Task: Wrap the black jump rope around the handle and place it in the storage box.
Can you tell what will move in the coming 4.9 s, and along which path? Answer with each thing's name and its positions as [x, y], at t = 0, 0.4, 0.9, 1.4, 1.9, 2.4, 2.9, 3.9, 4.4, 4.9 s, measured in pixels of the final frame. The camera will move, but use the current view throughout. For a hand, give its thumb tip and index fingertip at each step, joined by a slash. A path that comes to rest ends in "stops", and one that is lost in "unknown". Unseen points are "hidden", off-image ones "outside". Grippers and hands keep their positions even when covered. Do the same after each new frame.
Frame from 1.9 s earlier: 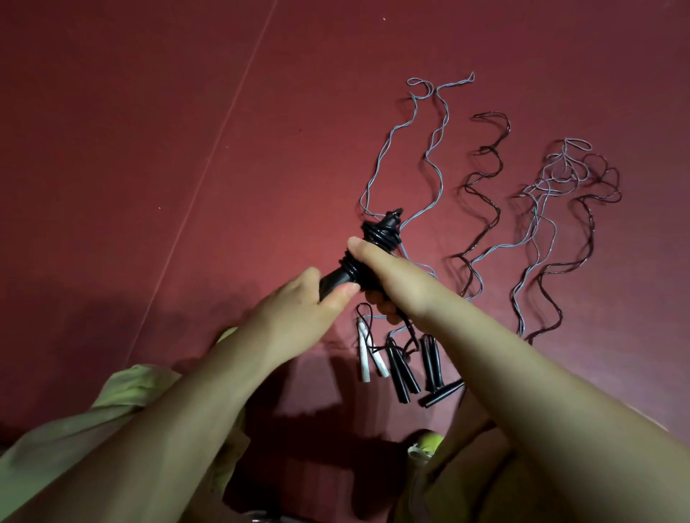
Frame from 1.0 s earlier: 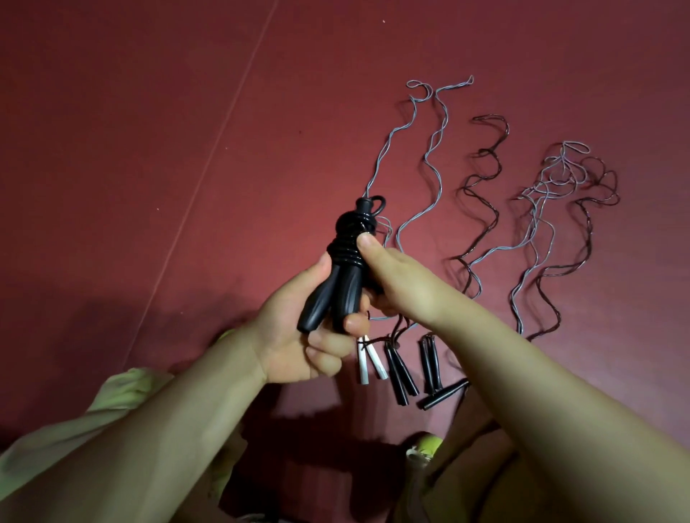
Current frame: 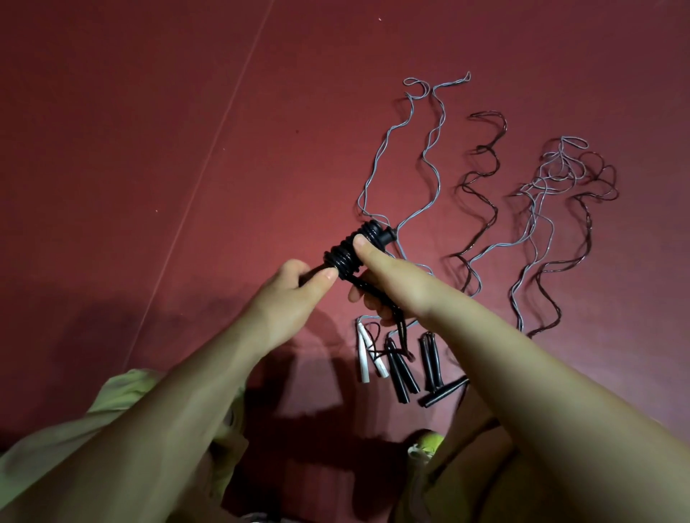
black jump rope with thick handles: [345, 257] [341, 263] [349, 262] [337, 271] [337, 260] [340, 269] [339, 266] [342, 271] [345, 280] [341, 280]
left hand: [328, 266]/[318, 277] [339, 282]/[309, 265] [313, 246]/[371, 319] [317, 248]/[342, 315] [316, 246]/[335, 302] [346, 286]/[324, 294] [322, 246]/[362, 311] [346, 276]/[323, 290] [317, 254]/[359, 317] [320, 248]/[352, 317]
right hand: [351, 234]/[350, 299] [347, 236]/[351, 282] [356, 247]/[364, 272] [347, 249]/[353, 295] [347, 248]/[367, 294] [342, 250]/[357, 282] [349, 233]/[368, 289] [345, 247]/[355, 301] [353, 262]/[356, 289] [357, 264]/[372, 299]

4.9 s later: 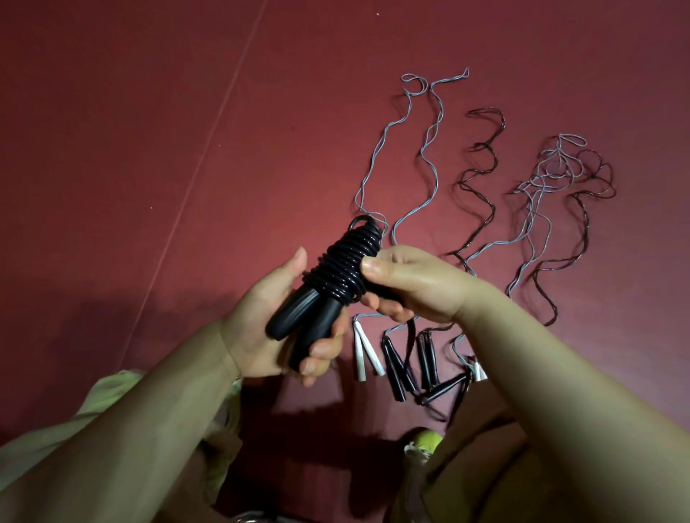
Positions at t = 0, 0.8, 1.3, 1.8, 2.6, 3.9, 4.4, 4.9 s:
black jump rope with thick handles: [335, 279] [331, 266] [335, 274] [342, 279] [336, 288] [326, 279] stops
left hand: [313, 247]/[346, 317] [321, 249]/[326, 312] [334, 283]/[317, 305] [330, 281]/[368, 322] [356, 317]/[339, 322] [347, 304]/[320, 286] [305, 247]/[357, 319] [313, 253]/[340, 306]
right hand: [351, 264]/[367, 298] [342, 252]/[344, 292] [338, 246]/[353, 296] [347, 240]/[352, 273] [340, 250]/[367, 288] [338, 249]/[347, 293] [344, 244]/[359, 284] [348, 249]/[364, 305]

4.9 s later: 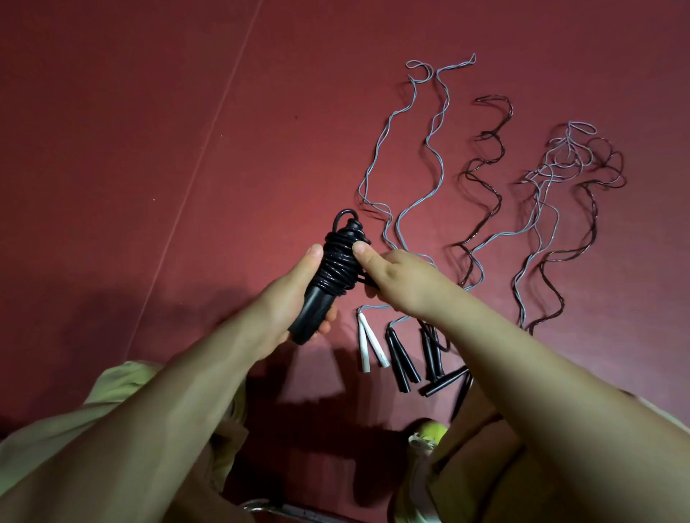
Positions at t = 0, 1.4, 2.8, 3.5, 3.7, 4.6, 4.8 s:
black jump rope with thick handles: [335, 272] [325, 275] [306, 260] [310, 269] [324, 276] [342, 294] [339, 294]
left hand: [318, 243]/[345, 296] [345, 295]/[338, 261] [330, 273]/[309, 244] [335, 284]/[323, 252] [316, 276]/[336, 248] [348, 299]/[355, 263] [332, 298]/[353, 265]
right hand: [353, 238]/[370, 295] [344, 283]/[355, 284] [351, 257]/[339, 247] [341, 263]/[327, 260] [355, 239]/[344, 231] [378, 255]/[364, 261] [370, 248]/[364, 255]

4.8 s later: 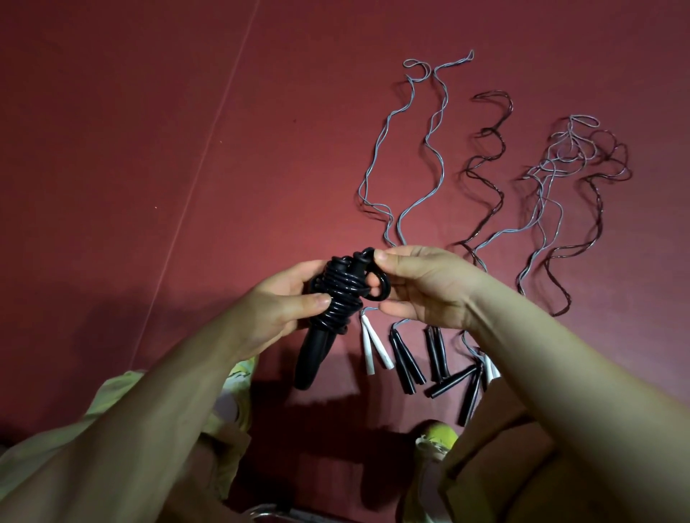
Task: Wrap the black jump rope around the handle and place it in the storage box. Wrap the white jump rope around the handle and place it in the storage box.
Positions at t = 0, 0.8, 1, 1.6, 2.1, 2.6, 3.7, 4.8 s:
black jump rope with thick handles: [336, 299] [338, 315] [338, 317] [382, 294] outside outside outside hidden
left hand: [328, 304]/[350, 269] [326, 305]/[357, 286] [325, 304]/[360, 287] [377, 288]/[392, 275] outside outside outside [358, 326]/[353, 329]
right hand: [366, 251]/[360, 259] [381, 249]/[362, 269] [386, 255]/[388, 271] [429, 230]/[421, 244] outside outside outside [379, 316]/[378, 323]

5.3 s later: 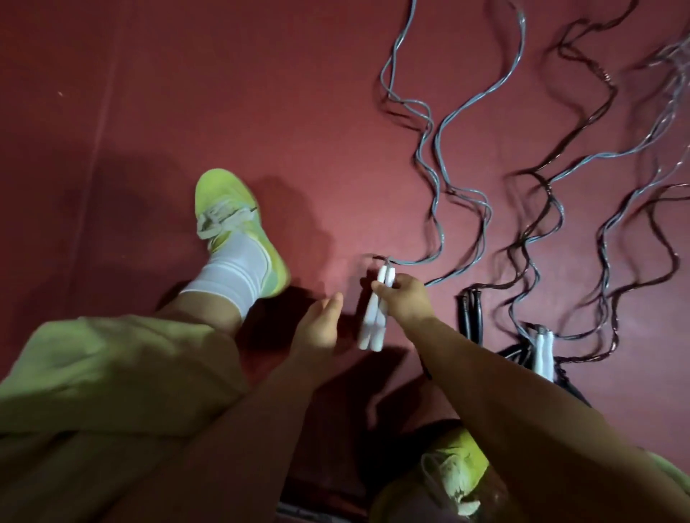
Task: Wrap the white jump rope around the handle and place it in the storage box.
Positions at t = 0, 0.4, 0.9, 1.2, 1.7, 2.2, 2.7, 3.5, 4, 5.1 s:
white-handled jump rope with gray cord: [377, 307] outside hidden hidden hidden hidden hidden hidden hidden hidden
left hand: [342, 295]/[352, 308] [482, 349]/[474, 387] unknown
right hand: [374, 284]/[380, 290] [476, 246]/[462, 276] unknown

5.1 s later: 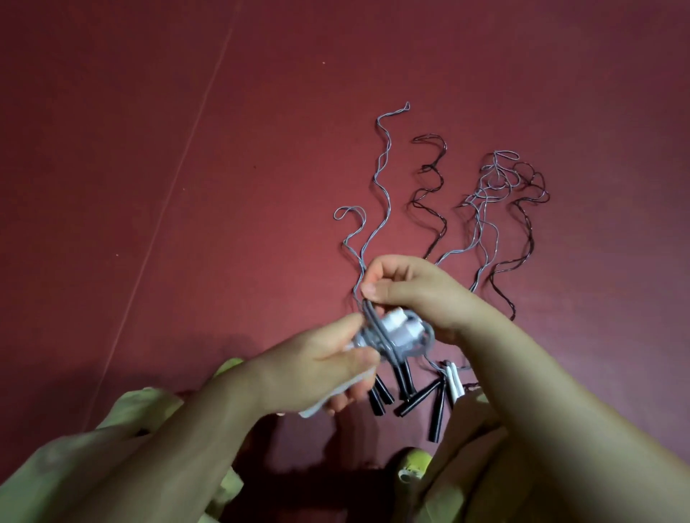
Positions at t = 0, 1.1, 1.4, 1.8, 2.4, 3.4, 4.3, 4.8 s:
white-handled jump rope with gray cord: [372, 343] [322, 298] [374, 353] [333, 308] [338, 299] [339, 304] [338, 300] [344, 298]
left hand: [377, 356]/[377, 351] [326, 292]/[334, 294] [382, 356]/[385, 360] [341, 287]/[346, 301] [352, 316]/[333, 324] [333, 286]/[352, 343] [342, 310]/[305, 315] [327, 278]/[366, 344]
right hand: [351, 296]/[368, 294] [361, 298]/[357, 301] [356, 321]/[371, 319] [372, 254]/[359, 294] [372, 257]/[364, 300] [356, 270]/[344, 301] [348, 269]/[353, 314] [366, 268]/[352, 297]

